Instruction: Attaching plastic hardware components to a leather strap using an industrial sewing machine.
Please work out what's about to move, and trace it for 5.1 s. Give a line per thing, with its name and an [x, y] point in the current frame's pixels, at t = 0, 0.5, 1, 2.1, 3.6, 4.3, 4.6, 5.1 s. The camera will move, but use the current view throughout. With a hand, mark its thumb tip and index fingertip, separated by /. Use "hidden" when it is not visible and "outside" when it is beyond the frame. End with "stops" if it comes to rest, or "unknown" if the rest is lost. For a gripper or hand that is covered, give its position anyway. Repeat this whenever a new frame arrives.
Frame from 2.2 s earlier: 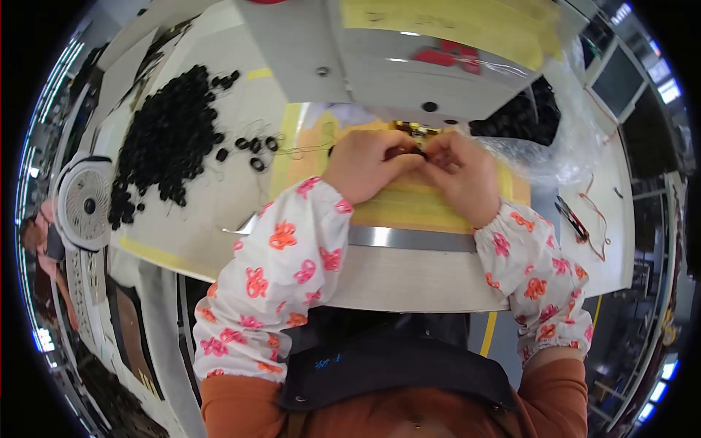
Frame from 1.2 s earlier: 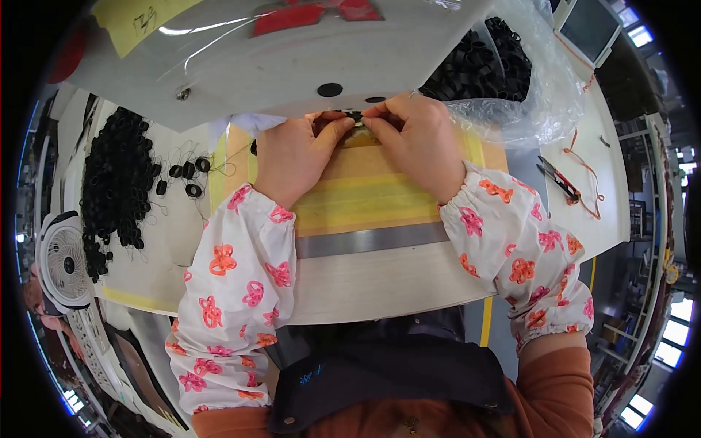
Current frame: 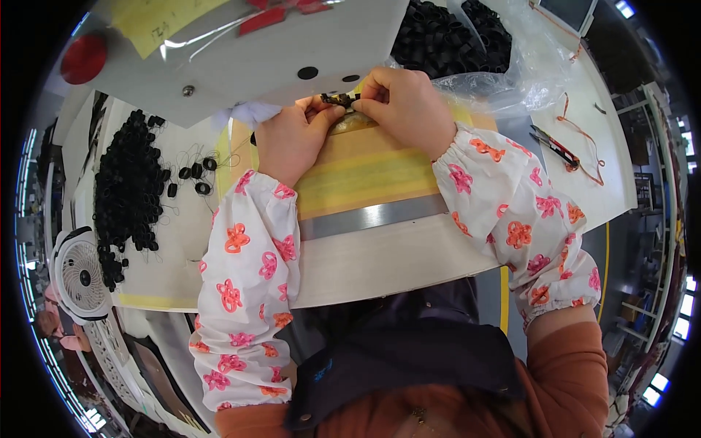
small black strap loop: [345, 101] [356, 110] hidden hidden hidden hidden hidden hidden
small black strap loop: hidden hidden [352, 171] [350, 108] [349, 108] [283, 145] [286, 139] [292, 128]
left hand: [339, 106]/[324, 110] [352, 160]/[359, 151] [345, 136]/[348, 130] [342, 112]/[334, 113] [338, 110]/[332, 116] [268, 142]/[254, 159] [283, 130]/[274, 126] [354, 111]/[340, 109]
right hand: [361, 104]/[372, 99] [353, 133]/[362, 126] [362, 176]/[357, 168] [365, 107]/[371, 105] [362, 104]/[371, 101] [444, 45]/[454, 37] [457, 46]/[459, 35] [464, 33]/[456, 19]

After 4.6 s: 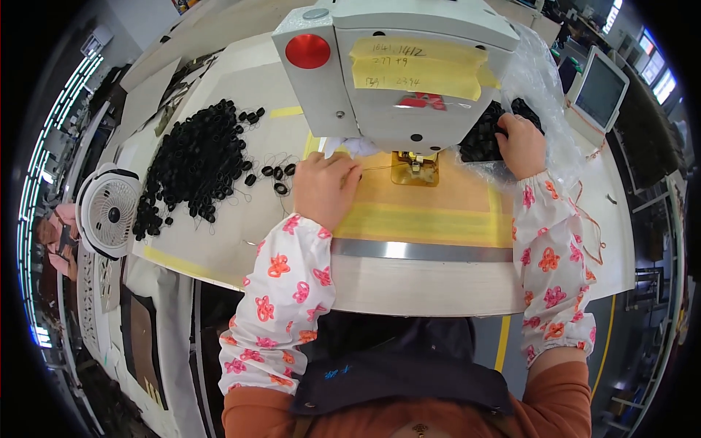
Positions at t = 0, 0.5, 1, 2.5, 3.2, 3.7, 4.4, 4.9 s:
small black strap loop: [351, 180] [360, 172] [369, 165] hidden hidden hidden hidden hidden
small black strap loop: hidden hidden [422, 182] hidden [409, 183] [410, 172] stops
left hand: [357, 171]/[350, 166] [412, 174]/[401, 168] [404, 176]/[401, 170] [418, 195]/[412, 191] [409, 190]/[404, 183] [406, 177]/[397, 173] [400, 169]/[393, 171] [399, 172]/[388, 170]
right hand: [501, 136]/[504, 127] [508, 126]/[505, 114] [441, 186]/[432, 173] [424, 200]/[412, 183] [416, 193]/[422, 178] [421, 177]/[425, 170] stops

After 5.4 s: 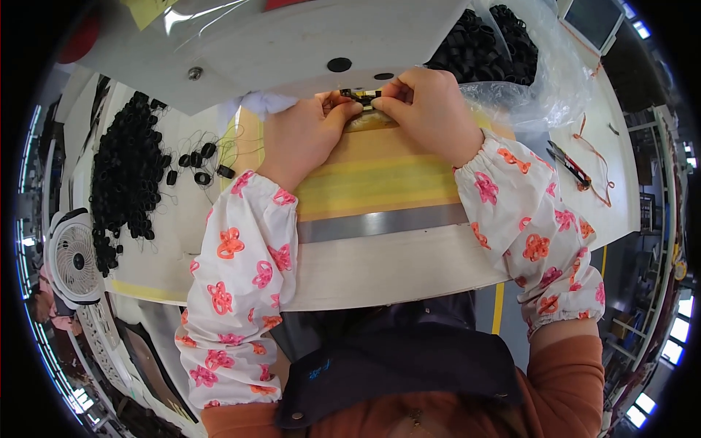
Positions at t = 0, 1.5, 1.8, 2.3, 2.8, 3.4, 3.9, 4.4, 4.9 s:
small black strap loop: [366, 99] [238, 166] stops
small black strap loop: hidden [368, 116] [360, 124] [362, 112] [357, 110] [360, 109] [359, 109] [355, 108] [359, 104]
left hand: [353, 107]/[338, 108] [364, 120]/[362, 110] [367, 127]/[367, 112] [354, 123]/[343, 115] [347, 114]/[338, 121] [349, 115]/[339, 113] stops
right hand: [379, 101]/[390, 96] [392, 104]/[388, 101] [385, 110]/[386, 110] [377, 109]/[381, 101] stops

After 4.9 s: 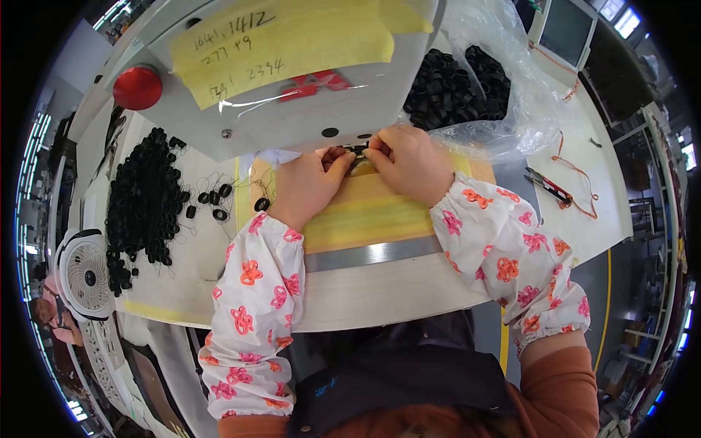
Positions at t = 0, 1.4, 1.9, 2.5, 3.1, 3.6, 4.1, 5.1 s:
small black strap loop: [359, 150] hidden [292, 181] [292, 181] [292, 181] [292, 181] [292, 181] hidden
small black strap loop: hidden hidden hidden hidden [370, 163] [360, 168] [360, 162] [359, 152]
left hand: [350, 156]/[341, 159] [354, 161]/[349, 152] [377, 172]/[371, 161] [377, 171]/[366, 161] [361, 174]/[357, 157] [369, 178]/[361, 176] [359, 170]/[355, 166] [350, 155]/[345, 155]
right hand: [372, 151]/[380, 147] [403, 149]/[400, 141] [398, 154]/[398, 149] [382, 159]/[379, 161] [376, 173]/[375, 154] [375, 183]/[366, 166] [369, 178]/[370, 161] [369, 152]/[374, 144]

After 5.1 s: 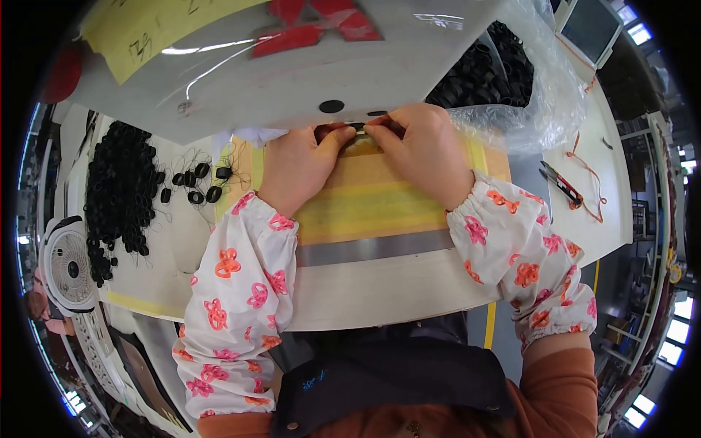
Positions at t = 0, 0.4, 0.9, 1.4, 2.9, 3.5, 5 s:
small black strap loop: hidden hidden hidden hidden [357, 141] [364, 130] [358, 125]
left hand: [348, 130]/[341, 129] [351, 128]/[344, 129] [344, 131]/[328, 132] [328, 131]/[324, 120] [351, 147]/[344, 139] [358, 132]/[333, 152] [352, 130]/[337, 135]

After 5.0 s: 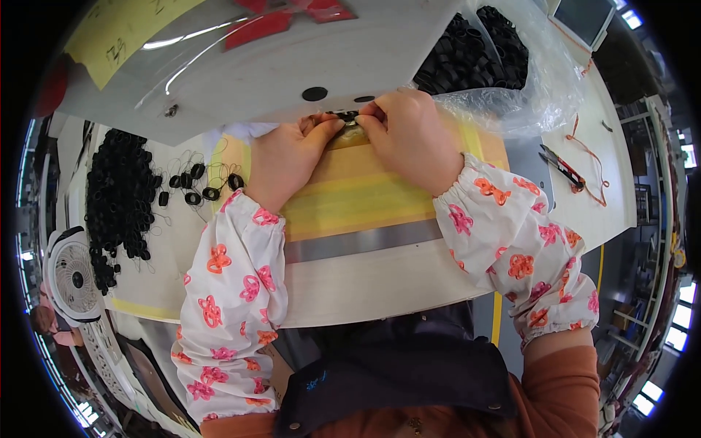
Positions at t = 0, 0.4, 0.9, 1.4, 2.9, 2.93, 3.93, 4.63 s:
small black strap loop: [348, 116] [354, 118] [338, 150] hidden [146, 266] stops
small black strap loop: hidden hidden hidden hidden [389, 114] [389, 112] [364, 124] [388, 135]
left hand: [341, 122]/[328, 127] [336, 117]/[329, 124] [305, 145]/[284, 166] [311, 136]/[306, 117] [350, 111]/[340, 107] [350, 112]/[338, 107] [315, 137]/[324, 131] [382, 160]/[370, 137]
right hand: [368, 115]/[376, 113] [367, 111]/[373, 109] [365, 120]/[375, 118] [449, 67]/[455, 59] [392, 115]/[384, 108] [394, 113]/[386, 106] [365, 136]/[363, 119] [399, 130]/[385, 108]

